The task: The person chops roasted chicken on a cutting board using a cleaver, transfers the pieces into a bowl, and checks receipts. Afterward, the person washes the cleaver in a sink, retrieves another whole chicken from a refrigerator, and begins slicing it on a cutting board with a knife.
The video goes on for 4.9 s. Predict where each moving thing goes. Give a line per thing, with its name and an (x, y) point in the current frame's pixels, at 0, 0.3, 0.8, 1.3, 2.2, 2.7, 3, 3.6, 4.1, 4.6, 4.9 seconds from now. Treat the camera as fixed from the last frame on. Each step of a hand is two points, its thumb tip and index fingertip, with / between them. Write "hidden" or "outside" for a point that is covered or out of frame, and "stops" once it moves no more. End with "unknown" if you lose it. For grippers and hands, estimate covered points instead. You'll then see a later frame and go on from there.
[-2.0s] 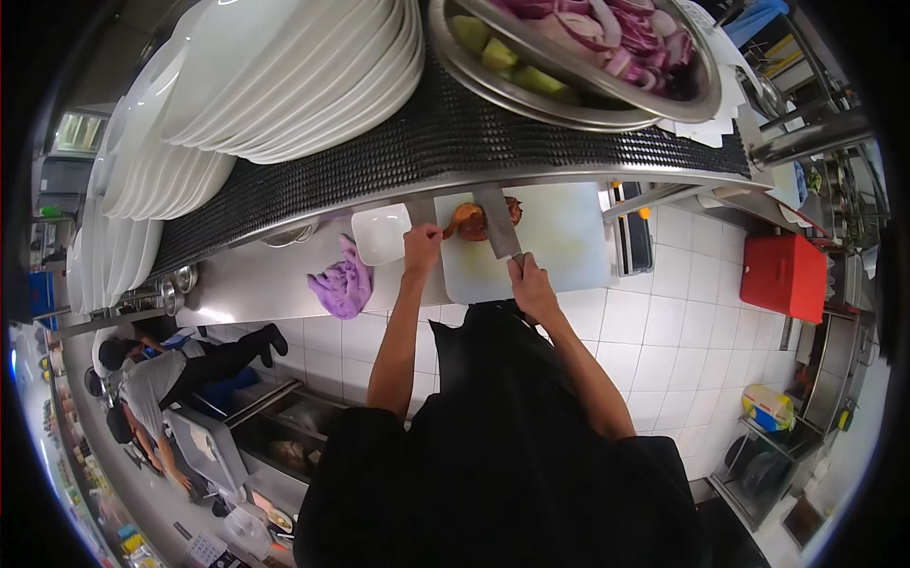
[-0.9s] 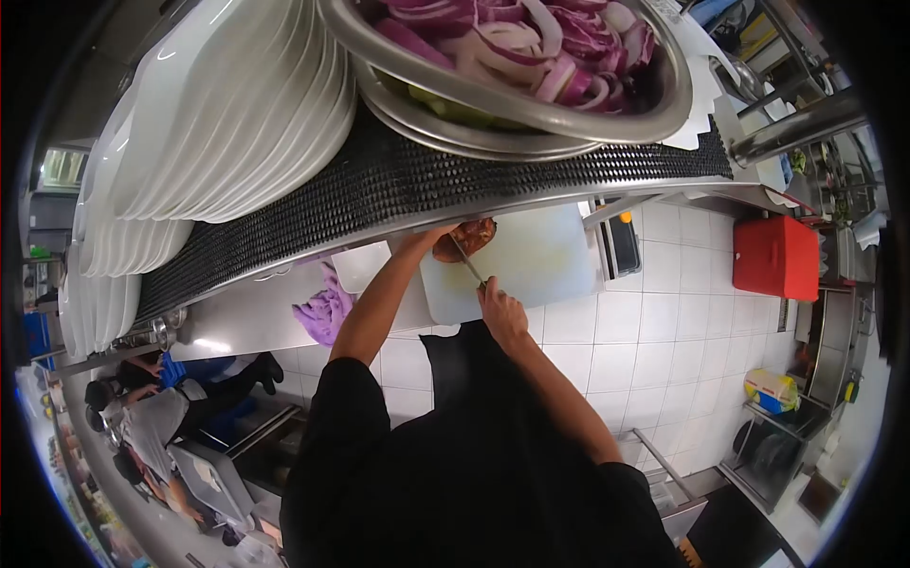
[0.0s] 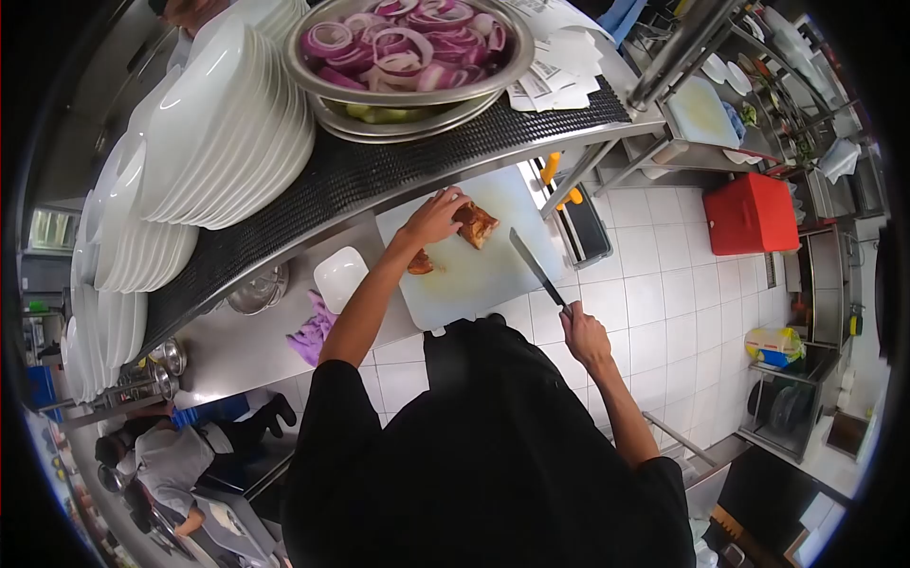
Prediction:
steel cleaver with wooden handle: (533, 264) (517, 243) (485, 235) (471, 235) (478, 263) (473, 257) (473, 244) (471, 225) (481, 235) (484, 239) (485, 242)
dark roasted chicken piece: hidden hidden hidden hidden hidden hidden (455, 249) (429, 229) stops
left hand: (459, 224)/(469, 202) (469, 228)/(468, 209) (461, 239)/(450, 228) (457, 241)/(444, 231) (473, 192)/(472, 178) (468, 174)/(464, 164) (451, 173)/(443, 161) (436, 231)/(423, 204) (490, 183)/(482, 179) (489, 192)/(482, 186) (486, 200)/(480, 191)
right hand: (563, 316)/(575, 313) (534, 290)/(542, 291) (505, 279)/(515, 279) (501, 276)/(514, 270) (498, 285)/(509, 282) (491, 292)/(504, 286) (496, 281)/(509, 277) (493, 263)/(506, 260) stops

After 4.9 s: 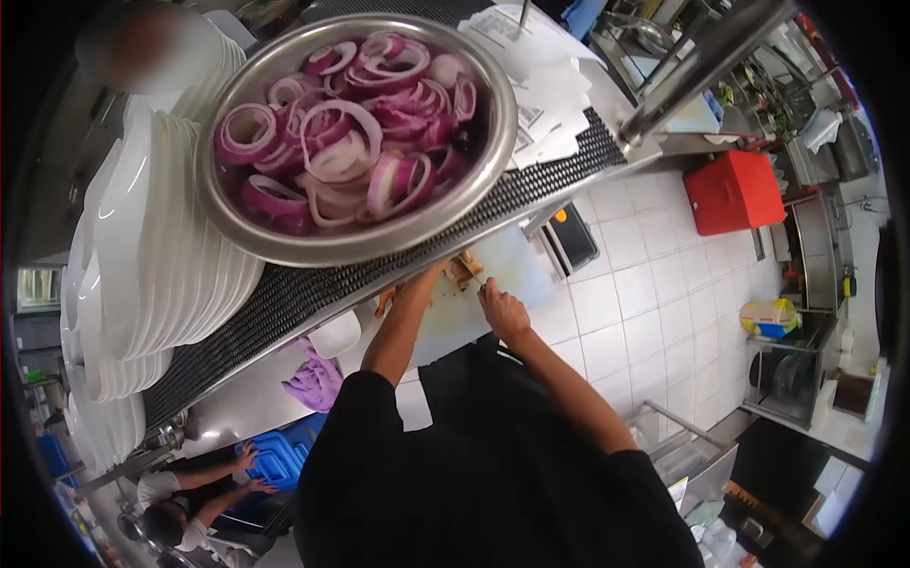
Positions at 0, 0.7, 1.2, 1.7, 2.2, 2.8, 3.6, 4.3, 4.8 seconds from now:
steel cleaver with wooden handle: (469, 273) (467, 271) (468, 267) (531, 241) (520, 236) (518, 239) (488, 256) (492, 268) (493, 266)
large roasted chicken portion: (464, 270) (464, 270) (464, 270) (465, 269) (483, 265) (483, 270) (489, 266) stops
left hand: (465, 227)/(458, 218) (465, 210)/(459, 202) (454, 216)/(446, 195) (450, 285)/(479, 249) (501, 276)/(471, 250) (481, 296)/(457, 266) (492, 287)/(469, 267) (477, 252)/(469, 239) (474, 204)/(464, 194)
right hand: (479, 295)/(492, 290) (477, 296)/(491, 292) (481, 290)/(495, 287) (557, 282)/(568, 279) (557, 269)/(566, 263) (550, 276)/(561, 270) (530, 293)/(542, 285) (518, 292)/(528, 285) (517, 290)/(528, 282)

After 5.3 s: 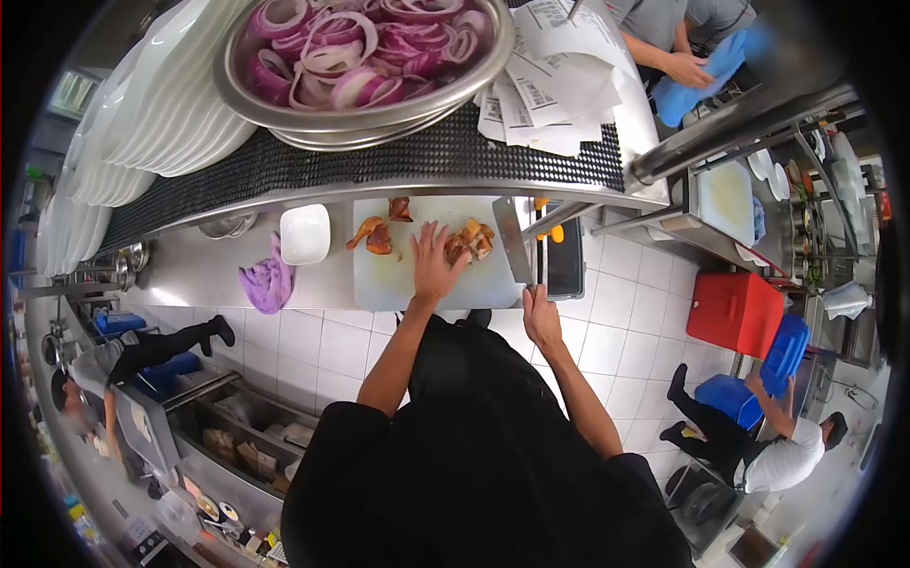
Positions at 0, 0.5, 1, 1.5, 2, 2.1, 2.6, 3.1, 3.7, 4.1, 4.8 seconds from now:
steel cleaver with wooden handle: (513, 244) (502, 252) (475, 268) (362, 260) (324, 255) (340, 258) (406, 251) (427, 245) (380, 229) (395, 244) (388, 244)
large roasted chicken portion: (471, 241) (468, 237) (459, 235) (329, 230) (303, 232) (306, 235) stops
roasted chicken wing piece: (373, 234) (373, 234) (373, 234) (373, 234) (373, 234) (373, 234) (373, 238) (396, 253) stops
left hand: (464, 254)/(447, 228) (479, 251)/(459, 222) (470, 244)/(456, 223) (340, 232)/(320, 222) (312, 229)/(302, 225) (313, 231)/(303, 227) (358, 244)/(375, 220) (384, 262)/(372, 252) (378, 259)/(375, 258) (381, 255)/(378, 254) (374, 263)/(372, 263)
right hand: (526, 293)/(534, 295) (508, 293)/(508, 303) (480, 302)/(481, 312) (381, 290)/(387, 299) (346, 283)/(358, 291) (372, 291)/(382, 298) (436, 291)/(450, 281) (455, 295)/(470, 287) (418, 290)/(432, 279) stops

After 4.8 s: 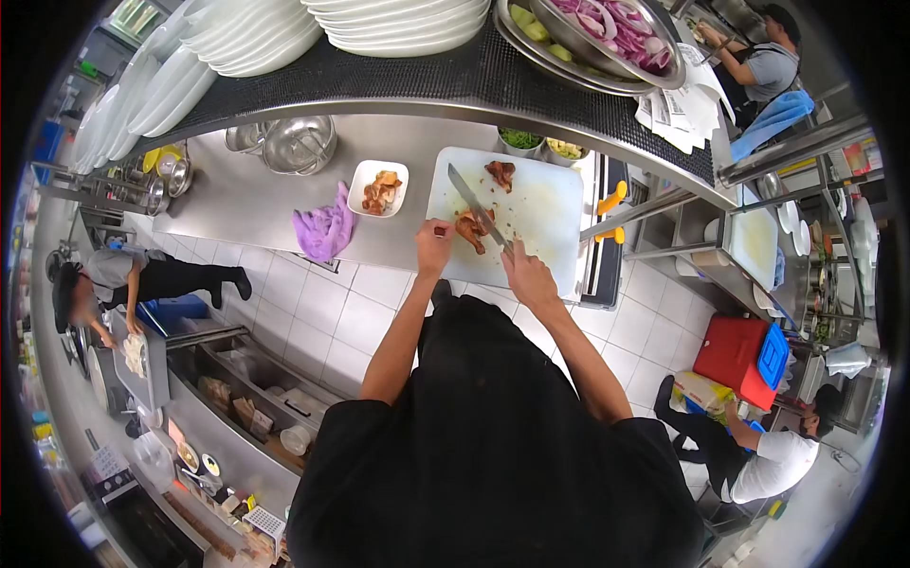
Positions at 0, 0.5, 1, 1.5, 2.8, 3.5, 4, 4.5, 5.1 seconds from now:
steel cleaver with wooden handle: (478, 207) (477, 218) (474, 222) (469, 216) (533, 238) (493, 245) (396, 198) (465, 210) (544, 245)
roasted chicken wing piece: (473, 226) (479, 229) (476, 230) (475, 229) (481, 222) (476, 218) (367, 176) (376, 177) (378, 189)
left hand: (450, 227)/(448, 226) (462, 228)/(458, 226) (445, 235)/(443, 234) (468, 240)/(455, 229) (472, 237)/(459, 223) (489, 219)/(474, 203) (381, 171)/(368, 168) (385, 175)/(369, 171) (497, 186)/(496, 175)
right hand: (504, 257)/(518, 249) (501, 257)/(514, 250) (502, 272)/(515, 267) (500, 269)/(513, 261) (543, 280)/(543, 290) (506, 278)/(510, 288) (409, 220)/(419, 229) (489, 253)/(500, 260) (550, 298)/(561, 300)

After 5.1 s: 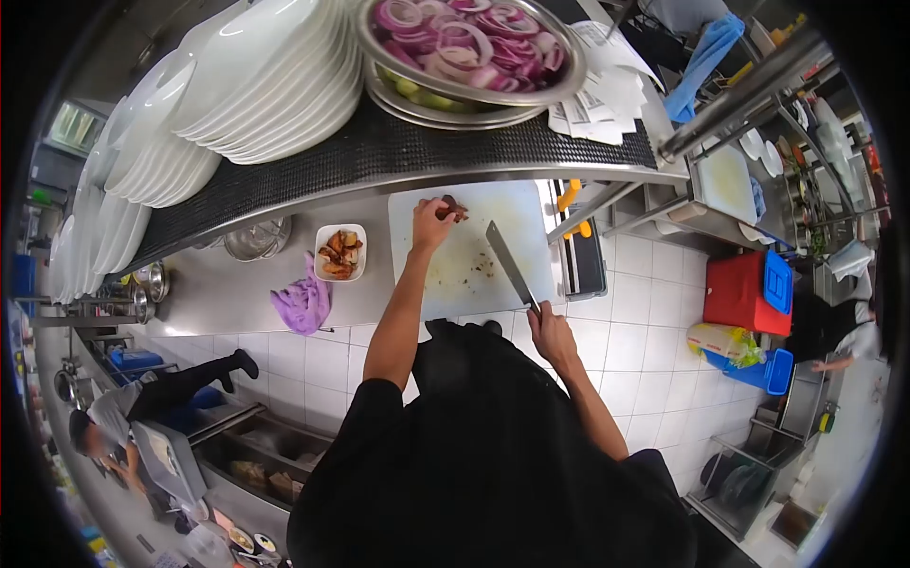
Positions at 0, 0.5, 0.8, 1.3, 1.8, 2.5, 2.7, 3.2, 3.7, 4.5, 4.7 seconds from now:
steel cleaver with wooden handle: (510, 264) (501, 241) (498, 251) (509, 262) (506, 252) (510, 269) (511, 268) (508, 270) (501, 264) (526, 235) (501, 218)
dark roasted chicken piece: (451, 209) (455, 210) (459, 236) (459, 235) (457, 239) (459, 242) (462, 247) (467, 245) stops
left hand: (451, 216)/(447, 206) (454, 223)/(450, 200) (459, 249)/(454, 227) (454, 243)/(459, 224) (453, 251)/(447, 220) (457, 250)/(451, 230) (463, 257)/(452, 243) (469, 255)/(455, 247) (433, 263)/(429, 258) (463, 260)/(461, 222) (465, 261)/(467, 224)
right hand: (531, 314)/(542, 312) (519, 288)/(533, 286) (519, 300)/(532, 300) (532, 310)/(544, 306) (544, 296)/(556, 288) (539, 314)/(551, 310) (537, 316)/(549, 313) (532, 317)/(545, 315) (529, 320)/(541, 315) (547, 280)/(557, 272) (529, 259)/(538, 250)

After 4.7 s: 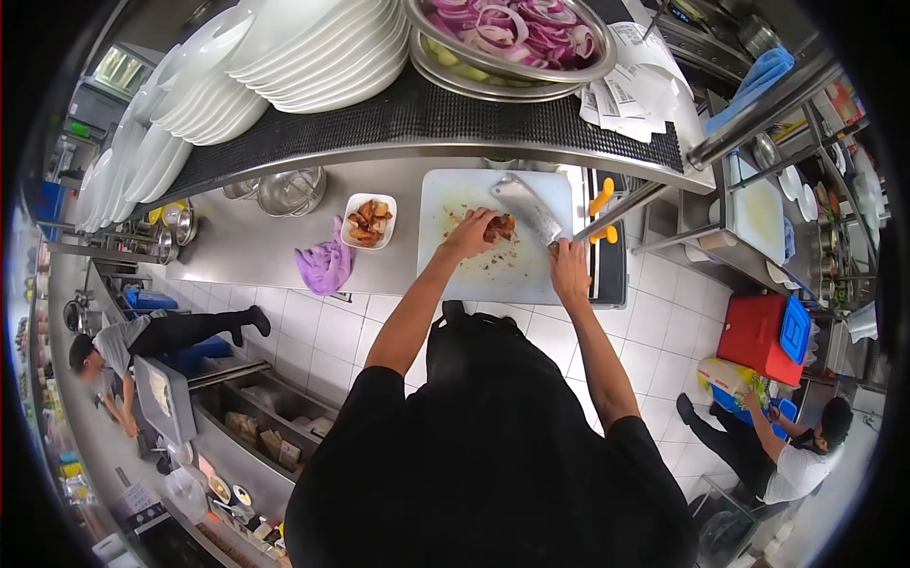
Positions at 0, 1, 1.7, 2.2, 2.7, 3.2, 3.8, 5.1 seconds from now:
steel cleaver with wooden handle: (530, 210) (522, 232) (522, 232) (522, 232) (522, 232) (522, 232) (522, 232) (521, 210)
white square bowl: (368, 222) (368, 222) (368, 222) (372, 235) (430, 329) (381, 514) (276, 514) hidden
dark roasted chicken piece: (499, 229) (402, 219) (373, 233) (381, 237) (444, 333) (374, 514) hidden hidden
left hand: (489, 247)/(497, 211) (400, 239)/(392, 206) (322, 239)/(314, 225) (311, 257)/(305, 241) (344, 281)/(349, 259) (398, 378)/(420, 380) (392, 389)/(407, 391) (305, 289)/(293, 272)
right hand: (553, 256)/(563, 248) (408, 225)/(408, 202) (386, 246)/(398, 237) (392, 246)/(399, 239) (437, 367)/(447, 353) (356, 506)/(367, 508) (292, 495)/(292, 497) (549, 255)/(557, 248)

